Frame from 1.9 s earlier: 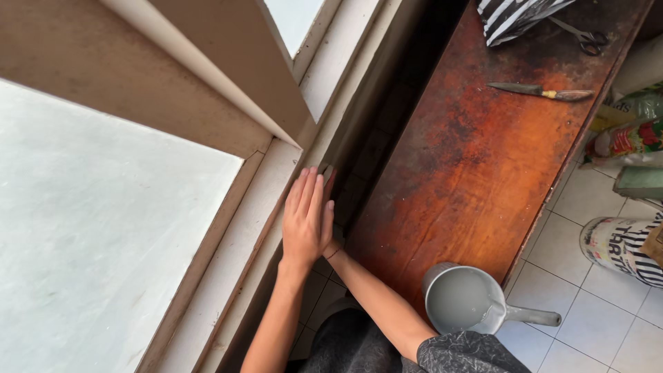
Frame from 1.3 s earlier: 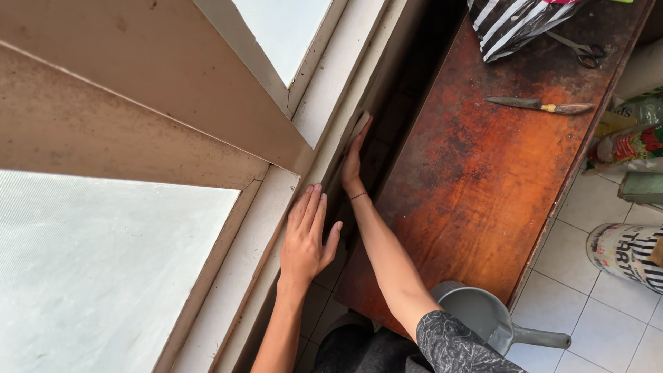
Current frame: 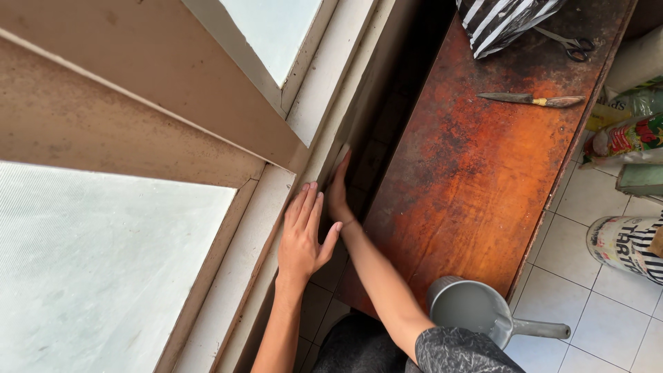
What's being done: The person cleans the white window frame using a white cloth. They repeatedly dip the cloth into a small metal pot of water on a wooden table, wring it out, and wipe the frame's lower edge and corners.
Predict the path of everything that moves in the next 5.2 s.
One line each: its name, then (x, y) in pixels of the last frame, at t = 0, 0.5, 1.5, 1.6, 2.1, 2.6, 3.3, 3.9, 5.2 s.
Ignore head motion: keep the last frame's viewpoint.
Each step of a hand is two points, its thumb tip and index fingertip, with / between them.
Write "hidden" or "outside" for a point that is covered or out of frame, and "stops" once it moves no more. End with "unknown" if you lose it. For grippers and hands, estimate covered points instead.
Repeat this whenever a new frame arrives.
white folded cleaning cloth: (341, 157) (330, 160) (325, 180) (328, 166) (342, 142) (330, 169) (345, 155) (338, 138) (344, 127)
left hand: (339, 220)/(319, 192) (333, 228)/(315, 199) (338, 227)/(317, 196) (336, 226)/(315, 194) (335, 227)/(312, 197) (309, 227)/(315, 194) (307, 224)/(318, 192) (315, 228)/(316, 192) (325, 237)/(317, 197)
right hand: (344, 161)/(337, 148) (319, 186)/(337, 157) (330, 196)/(323, 177) (336, 184)/(332, 160) (347, 145)/(349, 135) (334, 182)/(334, 162) (349, 155)/(347, 146) (340, 150)/(348, 126) (338, 155)/(352, 120)

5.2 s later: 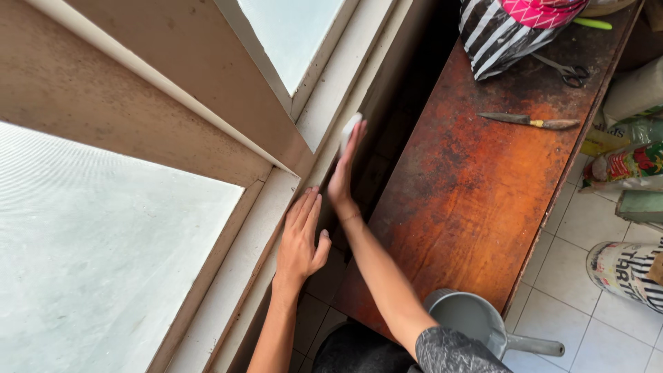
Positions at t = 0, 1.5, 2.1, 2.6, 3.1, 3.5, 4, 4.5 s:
white folded cleaning cloth: (350, 133) (328, 191) (330, 261) (437, 323) (448, 324) (440, 313) (430, 320) (431, 318)
left hand: (322, 233)/(318, 195) (313, 249)/(308, 212) (287, 292)/(287, 259) (366, 300)/(374, 280) (415, 321)/(413, 298) (434, 342)/(423, 314) (432, 342)/(415, 312) (433, 341)/(414, 310)
right hand: (342, 158)/(359, 127) (327, 193)/(314, 181) (347, 262)/(325, 239) (464, 325)/(429, 295) (450, 329)/(442, 319) (430, 327)/(434, 311) (428, 319)/(437, 323) (427, 321)/(437, 318)

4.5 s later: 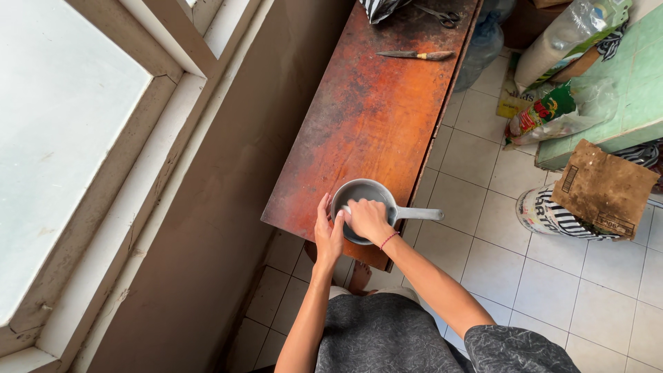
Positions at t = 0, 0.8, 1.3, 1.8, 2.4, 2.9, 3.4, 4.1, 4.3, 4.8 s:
right hand: (344, 213)/(355, 211) (352, 191)/(352, 207) (347, 196)/(358, 212) (343, 214)/(353, 204) (340, 194)/(354, 208) (343, 193)/(353, 208) (345, 211)/(353, 201) (345, 190)/(357, 204) (345, 190)/(356, 205) (346, 196)/(353, 204)

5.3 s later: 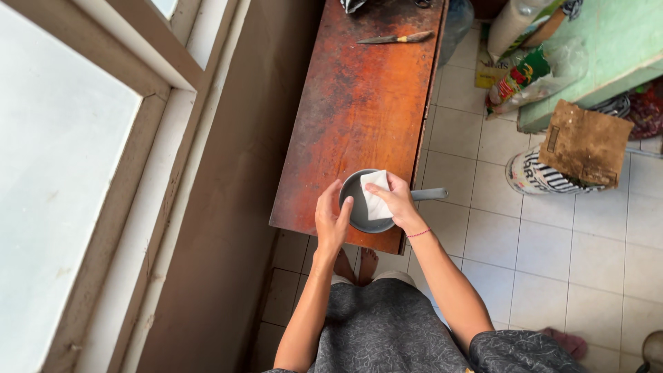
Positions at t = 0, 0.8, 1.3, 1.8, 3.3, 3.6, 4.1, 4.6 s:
white folded cleaning cloth: (376, 195) (377, 182) (399, 157) (470, 125) outside outside outside outside
left hand: (349, 198)/(338, 181) (369, 188)/(368, 182) (390, 155)/(371, 146) (461, 121)/(436, 109) outside outside outside outside
right hand: (367, 186)/(367, 178) (401, 162)/(388, 172) (433, 154)/(410, 147) (493, 111)/(476, 125) outside outside outside outside

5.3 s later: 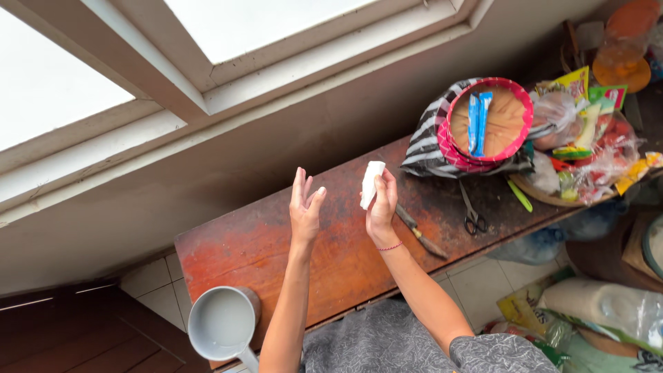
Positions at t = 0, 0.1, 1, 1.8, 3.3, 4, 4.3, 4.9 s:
white folded cleaning cloth: (371, 184) (372, 174) (341, 91) (351, 91) (351, 103) (340, 108) (367, 101) (345, 102)
left hand: (322, 190)/(299, 167) (323, 178)/(299, 156) (309, 118)/(285, 104) stops
right hand: (379, 177)/(377, 167) (378, 167)/(378, 159) (342, 88)/(351, 86) (356, 87)/(359, 86) (360, 97)/(360, 99) (351, 103)/(352, 105) (374, 95)/(374, 99) (352, 94)/(354, 95)

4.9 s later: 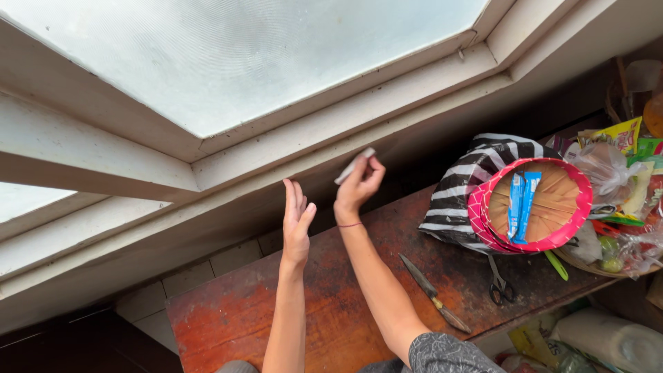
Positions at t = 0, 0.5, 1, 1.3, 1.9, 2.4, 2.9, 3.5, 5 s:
white folded cleaning cloth: (354, 166) (348, 171) (369, 167) (375, 156) (369, 163) (362, 173) (377, 157) (376, 161) (355, 174)
right hand: (363, 158)/(365, 156) (359, 166)/(360, 163) (380, 158)/(377, 160) (384, 151)/(385, 150) (381, 156)/(377, 158) (373, 164)/(369, 165) (387, 150)/(388, 150) (384, 155)/(382, 154) (366, 167)/(365, 169)

